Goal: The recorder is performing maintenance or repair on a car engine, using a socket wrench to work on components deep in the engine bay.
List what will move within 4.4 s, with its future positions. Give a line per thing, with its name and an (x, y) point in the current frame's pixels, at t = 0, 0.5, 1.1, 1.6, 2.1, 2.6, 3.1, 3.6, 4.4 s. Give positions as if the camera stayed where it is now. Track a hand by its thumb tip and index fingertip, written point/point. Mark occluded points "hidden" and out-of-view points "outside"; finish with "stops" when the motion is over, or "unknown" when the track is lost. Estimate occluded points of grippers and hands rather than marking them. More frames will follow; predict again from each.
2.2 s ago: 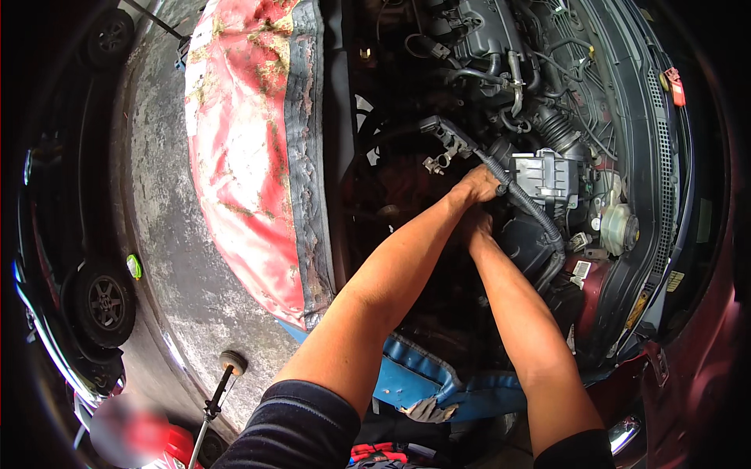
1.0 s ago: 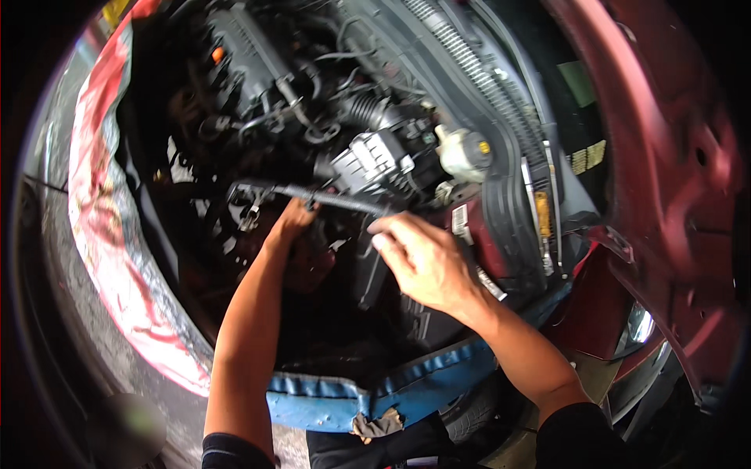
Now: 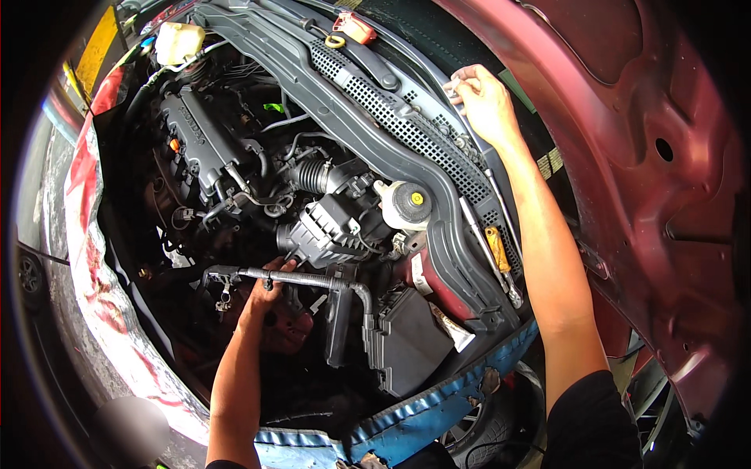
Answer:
small metal bolt: (451, 87) (476, 144) (412, 99) (439, 101) (355, 273) (301, 304) (451, 100) (460, 105) (283, 307)
left hand: (291, 271)/(294, 263) (291, 263)/(292, 272) (293, 272)/(296, 264) (296, 270)/(297, 264) (296, 263)/(302, 259) (299, 258)/(297, 262) (279, 273)/(281, 264) (298, 269)/(303, 256) (293, 269)/(300, 258)
right hand: (457, 85)/(454, 81) (477, 141)/(472, 129) (424, 105)/(420, 98) (455, 100)/(449, 96) (376, 239)/(361, 241) (313, 291)/(308, 287) (442, 91)/(445, 83) (446, 103)/(461, 98) (298, 303)/(302, 295)

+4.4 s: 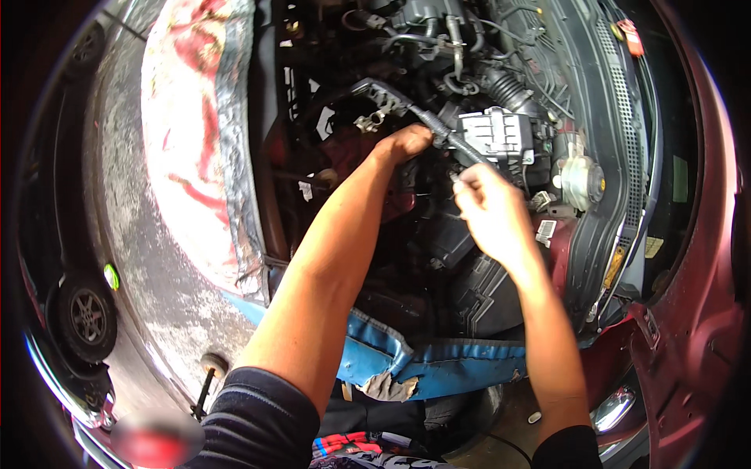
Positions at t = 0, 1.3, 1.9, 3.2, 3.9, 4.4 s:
left hand: (437, 155)/(452, 151) (469, 145)/(468, 146) (459, 146)/(467, 142) (477, 145)/(471, 138) (474, 143)/(464, 139) (477, 141)/(464, 139)
right hand: (474, 187)/(481, 183) (484, 150)/(487, 143) (479, 148)/(482, 141) stops

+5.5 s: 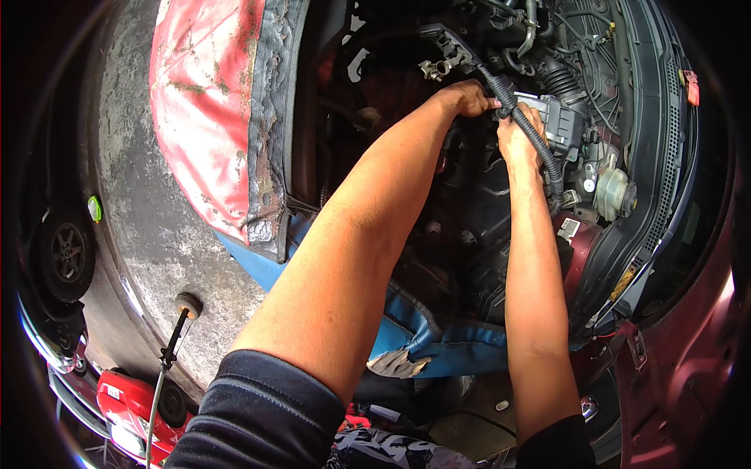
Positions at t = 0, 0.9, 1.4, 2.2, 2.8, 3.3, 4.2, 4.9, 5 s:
metal T-handle socket wrench: (636, 279) (636, 279) (636, 279) (629, 269) (628, 283) (539, 192) (498, 141) stops
left hand: (504, 106)/(485, 104) (499, 89)/(480, 106) (503, 89)/(481, 106) (461, 106)/(446, 97) (426, 236)/(475, 210) (510, 199)/(515, 184) (482, 152)/(480, 139) (490, 154)/(480, 135) (487, 151)/(472, 132)
right hand: (504, 112)/(513, 108) (495, 106)/(503, 106) (500, 106)/(505, 109) (613, 305)/(615, 305) (621, 315)/(615, 301) (595, 237)/(573, 205) (536, 168)/(534, 149) (538, 157)/(546, 139) (540, 152)/(545, 128)

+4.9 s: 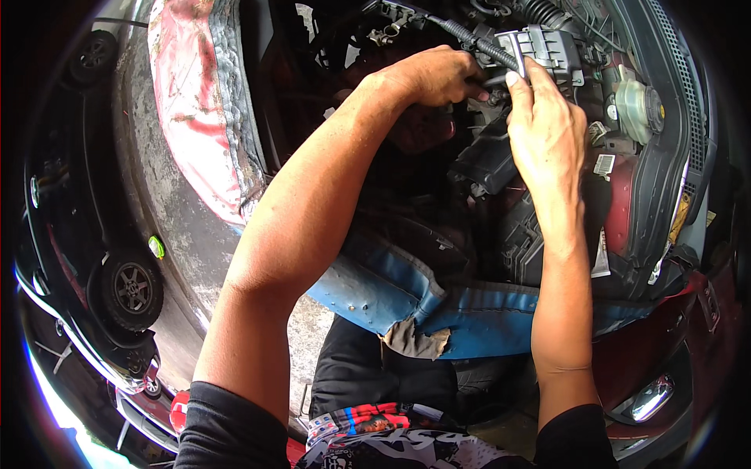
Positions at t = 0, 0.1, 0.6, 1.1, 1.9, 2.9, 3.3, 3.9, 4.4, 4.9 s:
metal T-handle socket wrench: (493, 82) (489, 81) (496, 75) (496, 79) (485, 68) (479, 65) (495, 67) (487, 73) (489, 72) (483, 86)
left hand: (484, 101)/(472, 88) (480, 100)/(463, 87) (483, 91)/(485, 80) (486, 96)/(489, 87) (464, 89)/(479, 82) (465, 88)/(475, 83) (457, 87)/(477, 83) (464, 92)/(472, 86) (480, 92)/(479, 81) (477, 100)/(469, 89)
right hand: (516, 78)/(521, 59) (517, 73)/(521, 52) (512, 57)/(534, 67) (541, 69)/(496, 46) (534, 75)/(485, 39) (500, 75)/(507, 53) (516, 24)/outside (479, 30)/(515, 62) (513, 68)/(510, 57) (516, 104)/(494, 74)

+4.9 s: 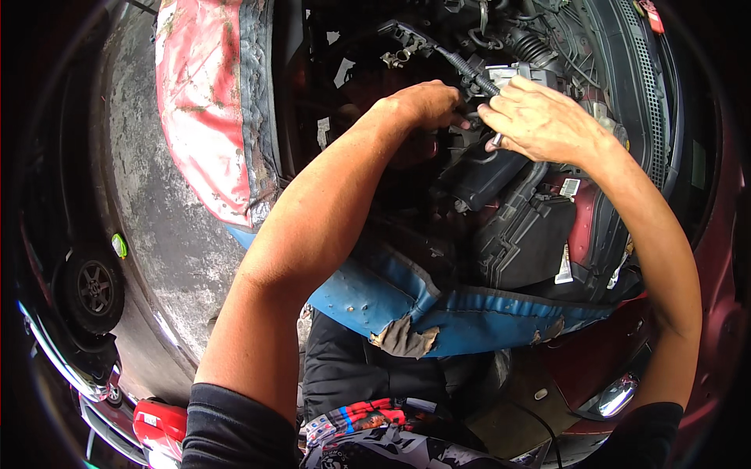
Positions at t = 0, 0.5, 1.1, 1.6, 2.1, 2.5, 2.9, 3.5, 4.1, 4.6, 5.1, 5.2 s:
metal T-handle socket wrench: (474, 115) (472, 106) (486, 101) (464, 102) (483, 120) (479, 109) (478, 106) (469, 108) (465, 105) (464, 113) stops
left hand: (464, 126)/(456, 114) (461, 122)/(468, 118) (473, 117)/(463, 110) (448, 121)/(460, 119) (453, 127)/(461, 128) (448, 119)/(458, 118) (458, 117)/(463, 114) (456, 125)/(454, 122) (461, 124)/(454, 114) (449, 120)/(451, 114) (445, 123)/(451, 119) (450, 127)/(453, 118)
right hand: (503, 136)/(488, 108) (471, 96)/(493, 102) (493, 45)/(487, 76) (451, 101)/(473, 115) (526, 74)/(507, 99) (503, 128)/(497, 82) (488, 90)/(503, 98) (469, 69)/(470, 103) (459, 107)/(472, 108) (485, 133)/(482, 124) (485, 137)/(493, 106) (481, 135)/(492, 111)

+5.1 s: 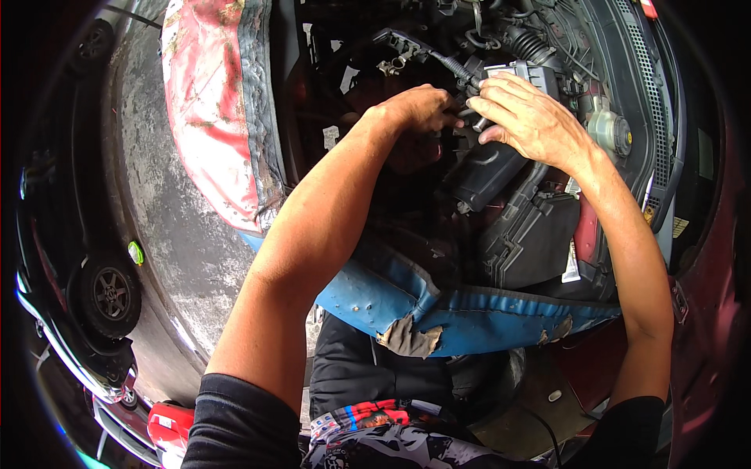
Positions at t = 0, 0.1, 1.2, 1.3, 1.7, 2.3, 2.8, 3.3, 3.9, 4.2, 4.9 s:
metal T-handle socket wrench: (467, 113) (466, 115) (464, 122) (454, 121) (476, 130) (474, 126) (483, 117) (487, 120) (481, 123) (486, 122) (477, 129)
left hand: (448, 126)/(454, 122) (453, 131)/(455, 122) (473, 138)/(470, 126) (438, 127)/(450, 117) (449, 140)/(460, 133) (462, 137)/(459, 129) (462, 137)/(467, 124) (462, 134)/(468, 129) (461, 137)/(463, 130) (468, 139)/(469, 130) (467, 144)/(470, 130)
right hand: (482, 139)/(487, 108) (478, 137)/(488, 113) (476, 123)/(479, 109) (472, 122)/(473, 111) (502, 135)/(495, 125) (505, 132)/(494, 120) (518, 127)/(508, 103) (517, 122)/(510, 102) (503, 114)/(517, 139) (510, 132)/(516, 104) (497, 88)/(484, 114)

